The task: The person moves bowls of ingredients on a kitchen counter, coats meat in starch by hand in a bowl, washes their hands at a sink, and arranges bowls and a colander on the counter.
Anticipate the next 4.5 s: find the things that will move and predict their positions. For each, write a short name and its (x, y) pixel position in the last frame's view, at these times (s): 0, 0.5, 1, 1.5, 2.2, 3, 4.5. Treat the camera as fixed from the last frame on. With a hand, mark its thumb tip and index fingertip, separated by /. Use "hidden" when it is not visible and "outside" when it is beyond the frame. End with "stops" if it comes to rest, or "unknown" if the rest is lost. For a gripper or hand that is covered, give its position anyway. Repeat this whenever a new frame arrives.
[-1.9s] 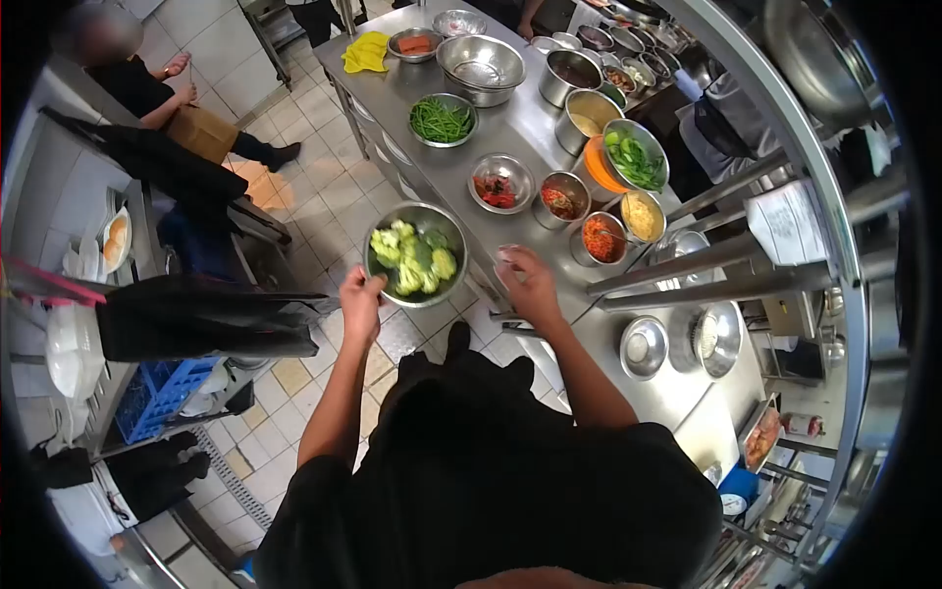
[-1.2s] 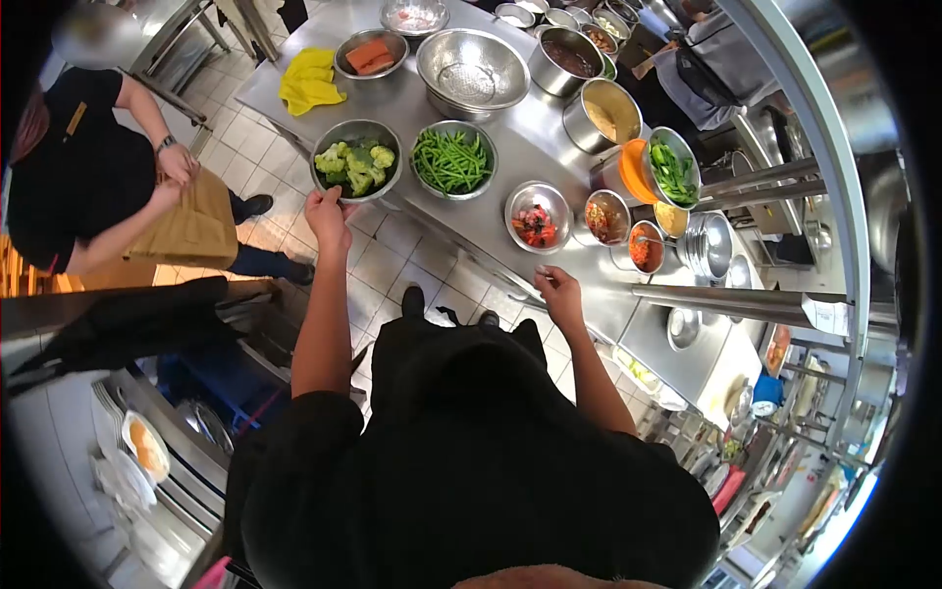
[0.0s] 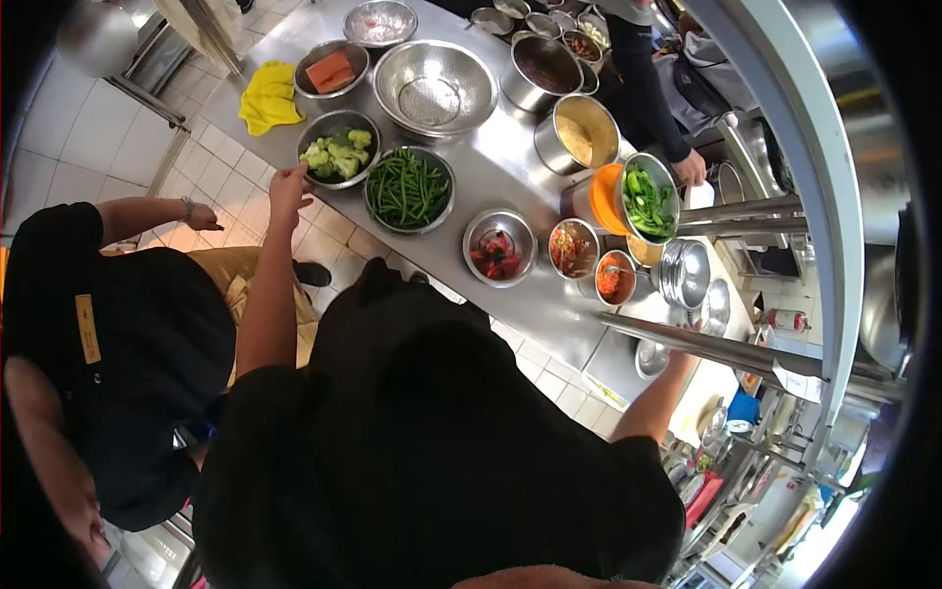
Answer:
empty steel bowl: (715, 308) (715, 308) (711, 320) (603, 390) (505, 206) (500, 108) (500, 108)
steel bowl of pink-orange slices: (331, 71) (331, 71) (331, 71) (331, 71) (309, 76) (201, 96) (118, 36)
left hand: (305, 162)/(302, 170) (300, 160)/(297, 164) (283, 121)/(278, 125) (302, 84)/(302, 93) (281, 90)/(284, 91) (179, 121)/(181, 121) (116, 45)/(118, 46)
right hand: (700, 329)/(694, 321) (686, 305)/(687, 310) (700, 353)/(700, 355) (590, 416)/(592, 414) (457, 226)/(460, 225) (457, 124)/(455, 137) (179, 163)/(186, 163)

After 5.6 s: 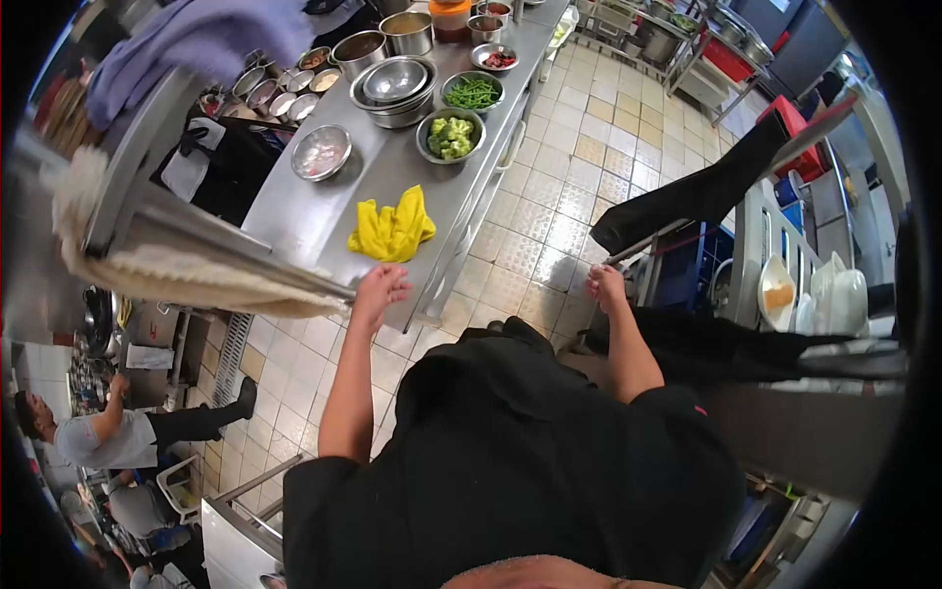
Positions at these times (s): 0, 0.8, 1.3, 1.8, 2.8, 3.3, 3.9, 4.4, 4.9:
steel bowl of broccoli: (450, 137) (443, 141) (432, 148) stops
steel bowl of red chilies and meat: (495, 57) (495, 57) (497, 53) (480, 76) (470, 88) stops
left hand: (397, 269)/(401, 271) (428, 156)/(427, 161) (417, 185)/(407, 199) (518, 171)/(521, 186) (548, 120)/(544, 127) (585, 41)/(586, 47) (483, 191)/(477, 194) (452, 206)/(448, 220) (451, 202)/(446, 218)
right hand: (592, 268)/(593, 269) (524, 76)/(524, 83) (518, 48)/(520, 53) (503, 51)/(506, 57) (577, 19)/(576, 20) (555, 25)/(554, 37) (589, 50)/(590, 51) (601, 59)/(603, 61) (595, 60)/(597, 62)

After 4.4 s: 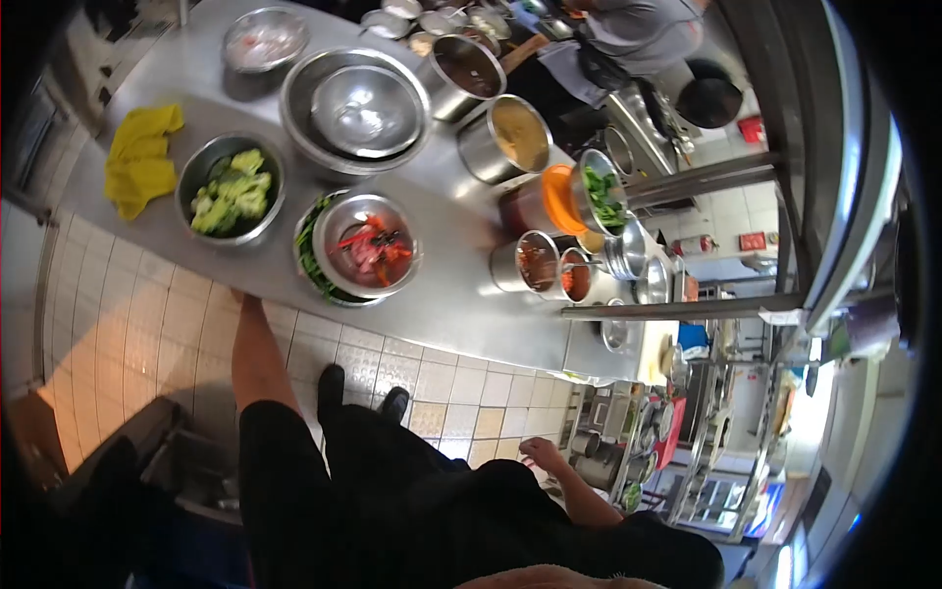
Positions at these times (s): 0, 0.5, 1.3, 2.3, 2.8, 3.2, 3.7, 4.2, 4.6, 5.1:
large white square plate: hidden hidden (367, 365) (641, 376) (664, 315) (647, 272) (657, 285) stops
steel colander: (653, 283) (653, 283) (653, 283) (653, 283) (684, 307) (671, 432) (600, 539) (667, 549) (662, 555) hidden
steel mixing bowl dusted with starch: (672, 361) (672, 361) (672, 361) (672, 361) (672, 361) (672, 361) (672, 361) (672, 361) (672, 361) (657, 395)
starch-coated meat pieces: hidden hidden hidden (670, 365) (670, 365) (670, 365) (670, 365) (670, 365) (670, 365) (656, 396)
left hand: (248, 250)/(234, 248) (237, 246)/(220, 243) (329, 390)/(327, 376) (624, 380)/(620, 368) (650, 318)/(647, 310) (629, 273)/(630, 269) (647, 319)/(636, 315) (657, 369)/(653, 366) (675, 367)/(666, 366) (656, 403)/(656, 403)
right hand: (522, 447)/(520, 448) (515, 441)/(515, 442) (550, 457)/(546, 458) (666, 334)/(648, 336) (680, 333)/(675, 332) (657, 448)/(653, 446) (596, 536)/(594, 535) (671, 543)/(670, 537) (614, 504)/(609, 502) (667, 408)/(668, 399)

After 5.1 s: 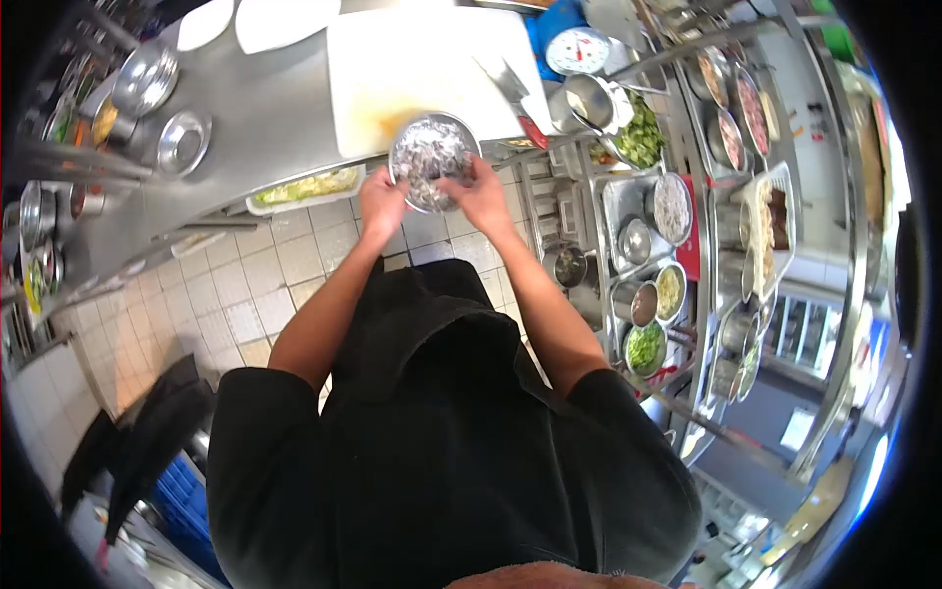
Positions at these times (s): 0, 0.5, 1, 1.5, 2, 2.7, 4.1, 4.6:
steel mixing bowl dusted with starch: (434, 162) (421, 206) (414, 215) (406, 221) (413, 202) (411, 204) (349, 262) (290, 324)
starch-coated meat pieces: (431, 165) (417, 217) (413, 217) (405, 224) (404, 210) (411, 207) (337, 266) (285, 322)
left hand: (405, 182)/(406, 184) (407, 231)/(406, 233) (406, 239)/(405, 242) (401, 245)/(399, 248) (407, 227)/(404, 233) (403, 226)/(401, 233) (346, 297)/(344, 311) (295, 353)/(296, 363)
right hand: (447, 184)/(461, 161) (408, 221)/(401, 200) (423, 175)/(419, 169) (434, 144)/(436, 135) (407, 213)/(395, 201) (426, 163)/(426, 151) (349, 280)/(327, 260) (270, 327)/(263, 304)

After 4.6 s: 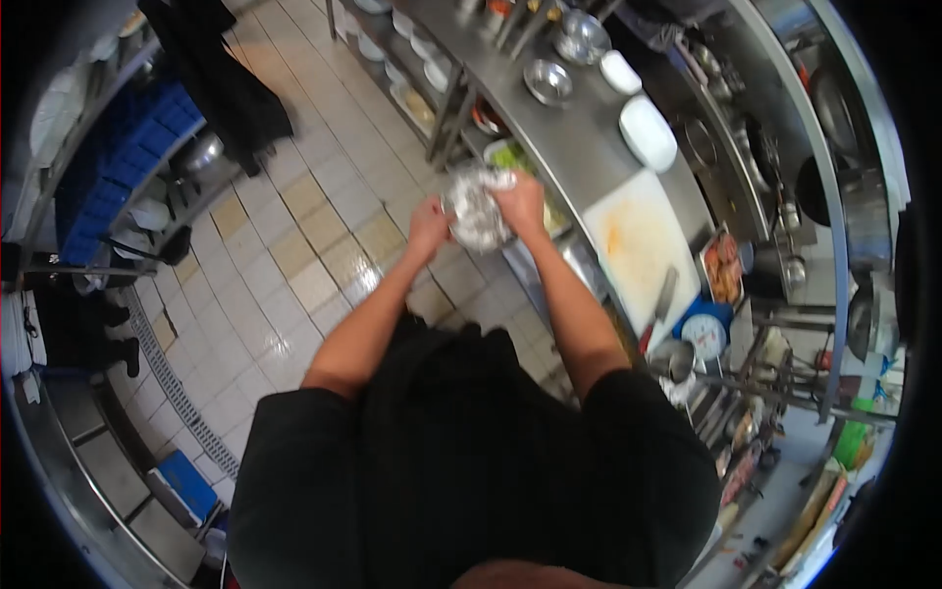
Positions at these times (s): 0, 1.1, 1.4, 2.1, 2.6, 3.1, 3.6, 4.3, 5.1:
steel mixing bowl dusted with starch: (478, 208) (492, 220) (511, 234) (552, 276) (560, 282) (559, 296) (550, 291) (526, 294) (527, 292)
starch-coated meat pieces: (480, 203) (492, 226) (496, 229) (548, 276) (561, 277) (542, 293) (585, 301) (581, 286) (583, 283)
left hand: (455, 217)/(445, 220) (464, 228)/(458, 229) (483, 240)/(474, 242) (531, 279)/(526, 279) (536, 285)/(531, 287) (540, 297)/(536, 299) (532, 295)/(529, 295) (508, 301)/(505, 302) (509, 298)/(506, 298)
right hand: (487, 189)/(501, 180) (500, 206)/(510, 201) (485, 244)/(492, 217) (550, 284)/(557, 268) (564, 284)/(565, 270) (539, 298)/(543, 286) (588, 290)/(586, 289) (574, 286)/(585, 280) (594, 282)/(600, 281)

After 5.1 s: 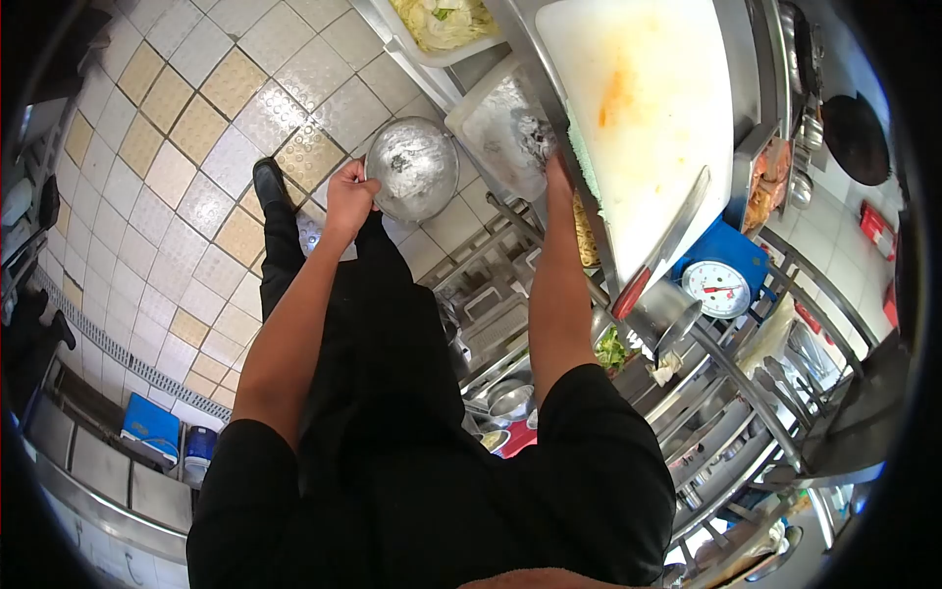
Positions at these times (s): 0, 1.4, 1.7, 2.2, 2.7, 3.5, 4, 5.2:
steel mixing bowl dusted with starch: (411, 169) (426, 171) (471, 178) (440, 157) (387, 151) hidden hidden hidden
starch-coated meat pieces: (534, 137) (530, 149) (523, 177) (436, 157) (383, 154) hidden hidden hidden
left hand: (377, 183)/(367, 187) (392, 182)/(377, 186) (434, 181)/(423, 179) (401, 166)/(393, 167) (348, 172)/(334, 177) unknown
right hand: (553, 141)/(564, 138) (538, 147)/(544, 148) (550, 168)/(540, 155) (513, 158)/(522, 143) (492, 155)/(492, 139) unknown

